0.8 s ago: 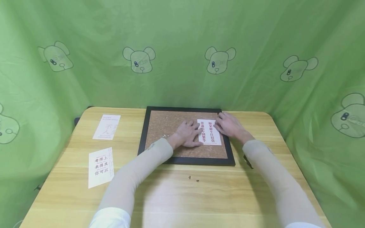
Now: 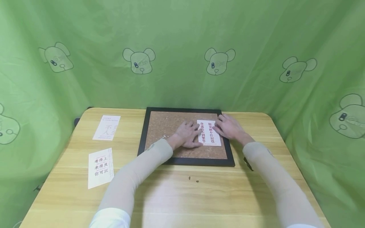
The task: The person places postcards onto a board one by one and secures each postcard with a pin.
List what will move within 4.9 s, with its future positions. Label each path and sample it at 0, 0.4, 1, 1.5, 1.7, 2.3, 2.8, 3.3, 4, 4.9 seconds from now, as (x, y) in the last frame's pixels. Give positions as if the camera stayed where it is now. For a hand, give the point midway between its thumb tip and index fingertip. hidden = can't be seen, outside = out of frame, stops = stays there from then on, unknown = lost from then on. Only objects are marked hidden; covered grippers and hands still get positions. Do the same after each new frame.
left hand: (211, 136) (212, 137) (212, 137) (211, 137) (211, 136) (211, 137) (211, 137) (211, 136) (211, 136) (202, 138)
right hand: (223, 127) (223, 128) (223, 130) (222, 134) (222, 137) (221, 146) (224, 152) stops

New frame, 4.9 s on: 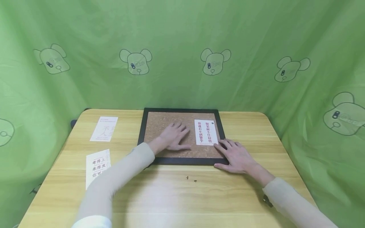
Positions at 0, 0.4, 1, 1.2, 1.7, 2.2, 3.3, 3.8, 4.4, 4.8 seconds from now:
left hand: (199, 137) (191, 139) (180, 139) (177, 140) (167, 142) (152, 144) (127, 152) (118, 159) (115, 165) (115, 166)

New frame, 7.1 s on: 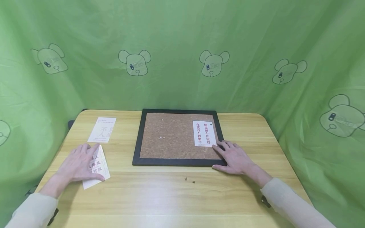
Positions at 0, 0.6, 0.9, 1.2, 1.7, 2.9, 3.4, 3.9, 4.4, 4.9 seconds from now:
white postcard with three rows of red characters: (96, 167) (97, 167) (97, 167) (97, 166) (97, 166) (105, 162) (111, 159) (117, 154) (123, 151) (133, 149)
left hand: (112, 160) (112, 159) (113, 158) (114, 156) (115, 155) (126, 151) (132, 148) (138, 145) (145, 142) (154, 141)

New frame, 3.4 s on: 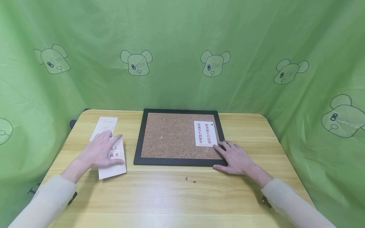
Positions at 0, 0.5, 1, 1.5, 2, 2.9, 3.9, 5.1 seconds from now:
white postcard with three rows of red characters: (112, 158) (118, 154) (125, 150) (134, 149) (142, 148) (153, 143) (166, 141) (173, 140)
left hand: (133, 148) (139, 144) (146, 141) (155, 140) (162, 140) (173, 136) (186, 134) (192, 133)

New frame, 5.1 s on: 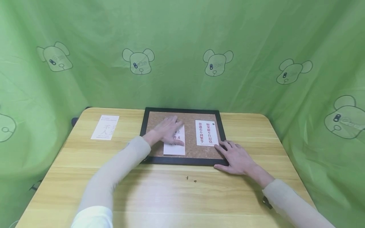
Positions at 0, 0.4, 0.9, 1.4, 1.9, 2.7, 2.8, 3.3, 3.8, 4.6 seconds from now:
left hand: (193, 132) (193, 133) (193, 134) (193, 135) (192, 135) (191, 135) (190, 136) (187, 140) (184, 143) (184, 143)

